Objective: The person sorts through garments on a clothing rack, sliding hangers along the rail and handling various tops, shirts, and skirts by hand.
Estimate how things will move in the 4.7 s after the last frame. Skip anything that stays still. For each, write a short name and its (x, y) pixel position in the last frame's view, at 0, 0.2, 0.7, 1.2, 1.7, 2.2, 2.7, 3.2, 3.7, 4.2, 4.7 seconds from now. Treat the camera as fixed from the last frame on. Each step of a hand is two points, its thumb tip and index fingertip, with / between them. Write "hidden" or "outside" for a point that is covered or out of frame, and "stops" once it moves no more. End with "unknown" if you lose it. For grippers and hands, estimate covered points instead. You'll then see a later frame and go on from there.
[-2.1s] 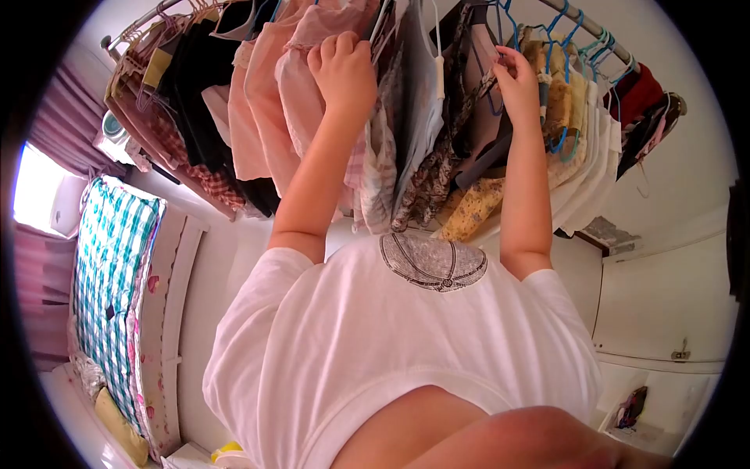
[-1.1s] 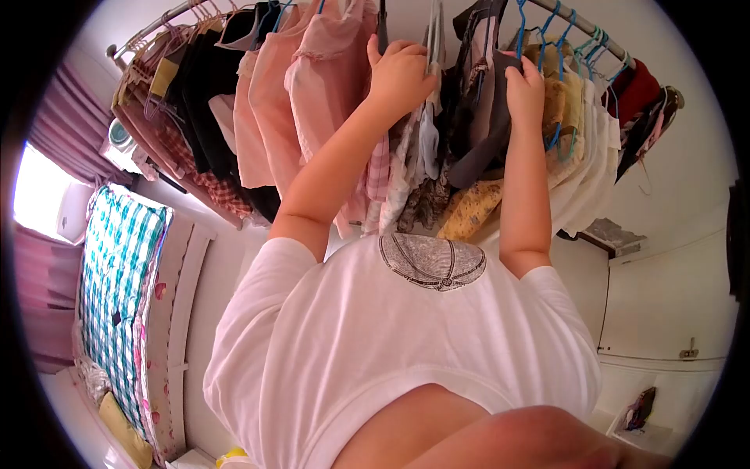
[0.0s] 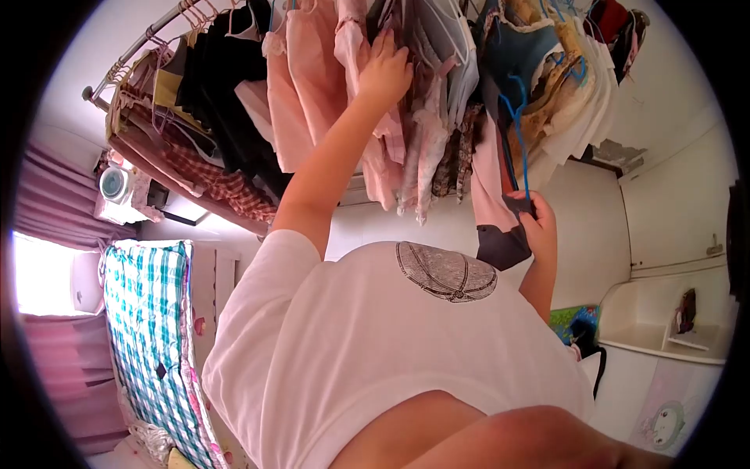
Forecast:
pink and dark grey top on blue hanger: (495, 199) (479, 227) (395, 198) (433, 159) (404, 96) (420, 54) (383, 24) stops
left hand: (410, 65)/(405, 52) (392, 68)/(389, 55) (370, 65)/(371, 48) (356, 53)/(357, 32) (381, 52)/(387, 31) (386, 47)/(395, 21) (395, 43)/(389, 8) (411, 33)/(395, 6) (395, 31)/(387, 8) (280, 79)/(281, 71) (208, 113)/(196, 93)
right hand: (523, 215)/(516, 197) (507, 252)/(496, 235) (476, 221)/(467, 207) (496, 184)/(490, 164) (418, 61)/(422, 48) outside outside outside (449, 8)/outside (324, 31)/(321, 20) (210, 94)/(208, 70)

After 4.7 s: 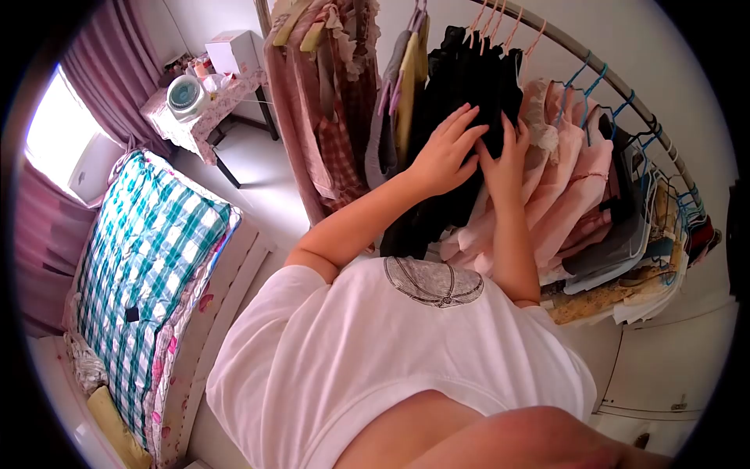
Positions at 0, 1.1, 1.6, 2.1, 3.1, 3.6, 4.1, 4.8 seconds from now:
yellow crop top on purple hanger: (409, 88) (409, 88) (407, 98) (404, 108) (436, 174) (432, 236) (508, 300) (570, 322)
grey top on purple hanger: (384, 117) (384, 117) (382, 140) (374, 134) (507, 100) stops
left hand: (475, 158)/(487, 130) (496, 140)/(488, 112) (410, 85)/(407, 65) (391, 89)/(397, 77) (364, 79)/(367, 67) (442, 143)/(450, 125) (547, 248)/(548, 239) (607, 285)/(604, 281)
right hand: (484, 137)/(503, 113) (526, 120)/(531, 123) (402, 50)/(422, 37) (401, 63)/(410, 56) (466, 180)/(465, 159) (496, 261)/(500, 251) (584, 325)/(587, 316) (619, 328)/(617, 334)

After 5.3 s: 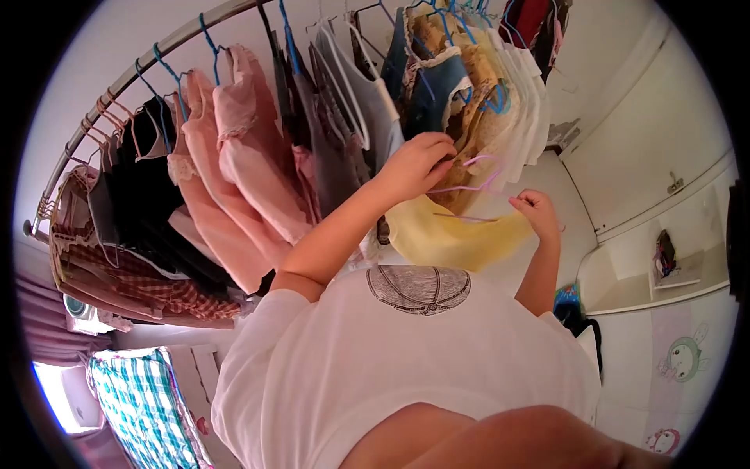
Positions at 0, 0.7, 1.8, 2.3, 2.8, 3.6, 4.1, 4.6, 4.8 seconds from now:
yellow crop top on purple hanger: (455, 237) (460, 221) (472, 208) (469, 201) (463, 160) (443, 134) (446, 137) (422, 158) (422, 158)
left hand: (447, 165)/(452, 154) (428, 75)/(429, 68) (415, 125)/(422, 113) (358, 126)/(359, 119) (395, 132)/(396, 128) (443, 123)/(446, 111) (441, 119)/(443, 112) (346, 172)/(349, 165) (303, 199)/(303, 192)
right hand: (511, 201)/(521, 209) (510, 213)/(499, 207) (515, 157)/(503, 150) (532, 153)/(519, 146) (497, 115)/(486, 108) (457, 44)/(452, 42) (450, 24)/(443, 23) (425, 82)/(445, 60) (398, 107)/(431, 74)

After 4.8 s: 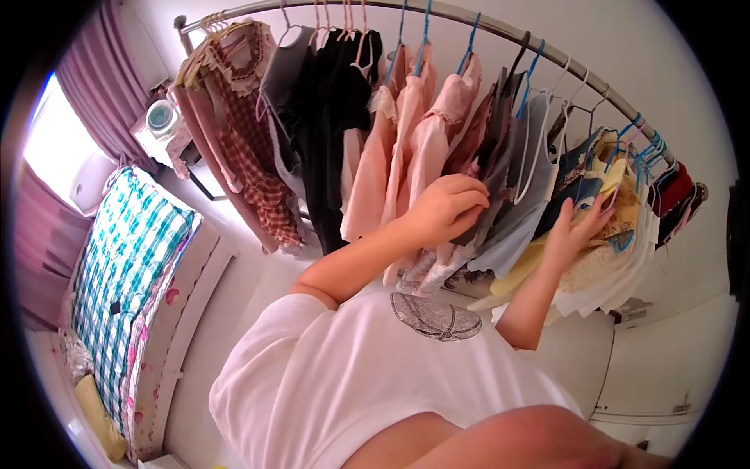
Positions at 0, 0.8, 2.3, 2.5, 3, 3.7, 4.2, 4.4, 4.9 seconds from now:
bunch of pink and checked garments on cream hangers: (234, 135) (234, 135) (208, 120) (215, 118) (206, 117) (210, 113) (192, 103) stops
left hand: (477, 208)/(484, 204) (269, 143)/(270, 139) (201, 70)/(193, 58) (202, 59)/(202, 50) (218, 66)/(224, 45) (235, 69)/(238, 48) (244, 113)/(247, 98) (270, 111)/(272, 92) (283, 95)/(283, 66)
right hand: (571, 199)/(603, 194) (329, 140)/(342, 117) (203, 55)/(232, 32) (204, 49)/(229, 35) (230, 53)/(247, 34) (240, 60)/(267, 41) (313, 80)/(347, 68) (318, 61)/(359, 50) (330, 39)/(335, 39)

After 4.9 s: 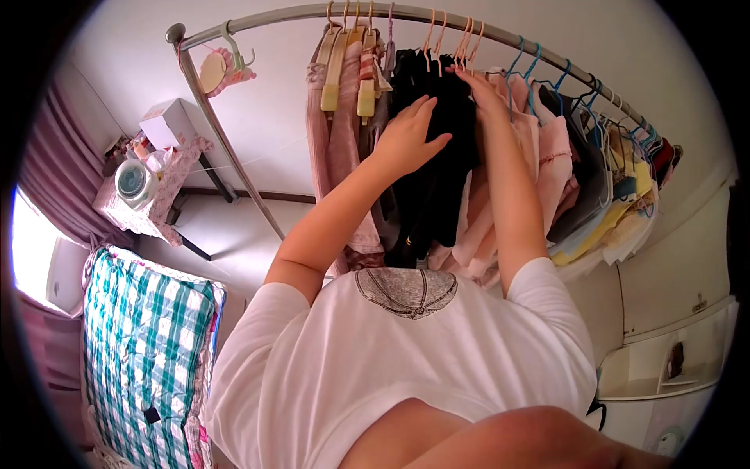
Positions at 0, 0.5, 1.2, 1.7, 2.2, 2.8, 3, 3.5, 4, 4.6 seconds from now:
bunch of black tops on peach hangers: (455, 147) (463, 151) (483, 180) (468, 283) (442, 340) (364, 340) (318, 300) (276, 201) (260, 154) (281, 148)
left hand: (445, 134)/(433, 97) (445, 130)/(446, 103) (447, 130)/(444, 109) (440, 185)/(450, 148) (431, 285)/(427, 279) (321, 260)/(316, 252) (285, 205)/(281, 198) (288, 129)/(295, 108) (260, 86)/(271, 50) (278, 54)/(287, 35)
right hand: (456, 68)/(448, 66) (468, 61)/(460, 61) (499, 116)/(490, 101) (504, 274)/(496, 260) (475, 357)/(466, 345) (377, 330)/(358, 319) (315, 262)/(302, 256) (284, 115)/(277, 105) (268, 47)/(260, 45) (290, 35)/(281, 32)

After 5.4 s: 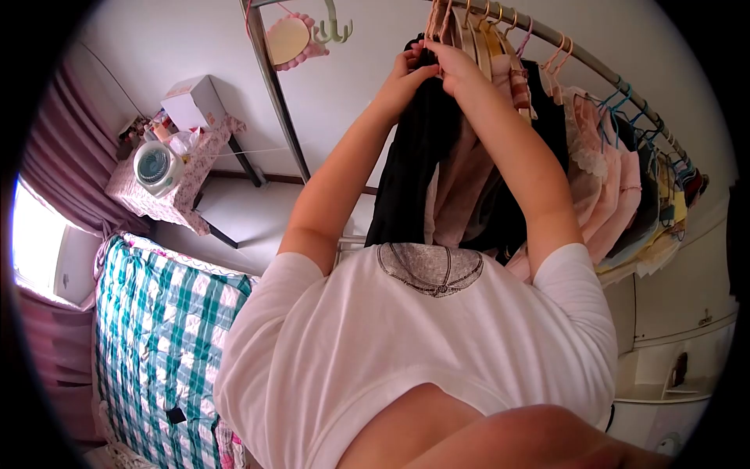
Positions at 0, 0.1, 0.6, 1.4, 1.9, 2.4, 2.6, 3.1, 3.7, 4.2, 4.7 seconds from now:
bunch of black tops on peach hangers: (412, 152) (412, 156) (424, 159) (397, 167) (411, 150) stops
pair of black tops on peach hangers: (548, 135) (548, 135) (548, 135) (548, 135) (548, 135) (547, 172) (530, 173) (547, 168) (568, 242) (586, 303) (509, 338)
left hand: (435, 67)/(419, 51) (436, 64)/(426, 52) (440, 62)/(437, 53) (440, 111)/(450, 68) (504, 157)/(518, 139) (545, 162)/(553, 154) (541, 148)/(547, 138) (526, 136)/(530, 128) (541, 184)/(551, 181) (569, 246)/(577, 225) (479, 264)/(483, 256)
right hand: (423, 39)/(415, 42) (428, 39)/(420, 43) (436, 42)/(429, 48) (440, 86)/(443, 60) (594, 154)/(602, 147) (543, 91)/(534, 85) (528, 82)/(516, 77) (564, 70)/(553, 70) (582, 197)/(582, 207) (612, 256)/(619, 257) (541, 290)/(537, 298)

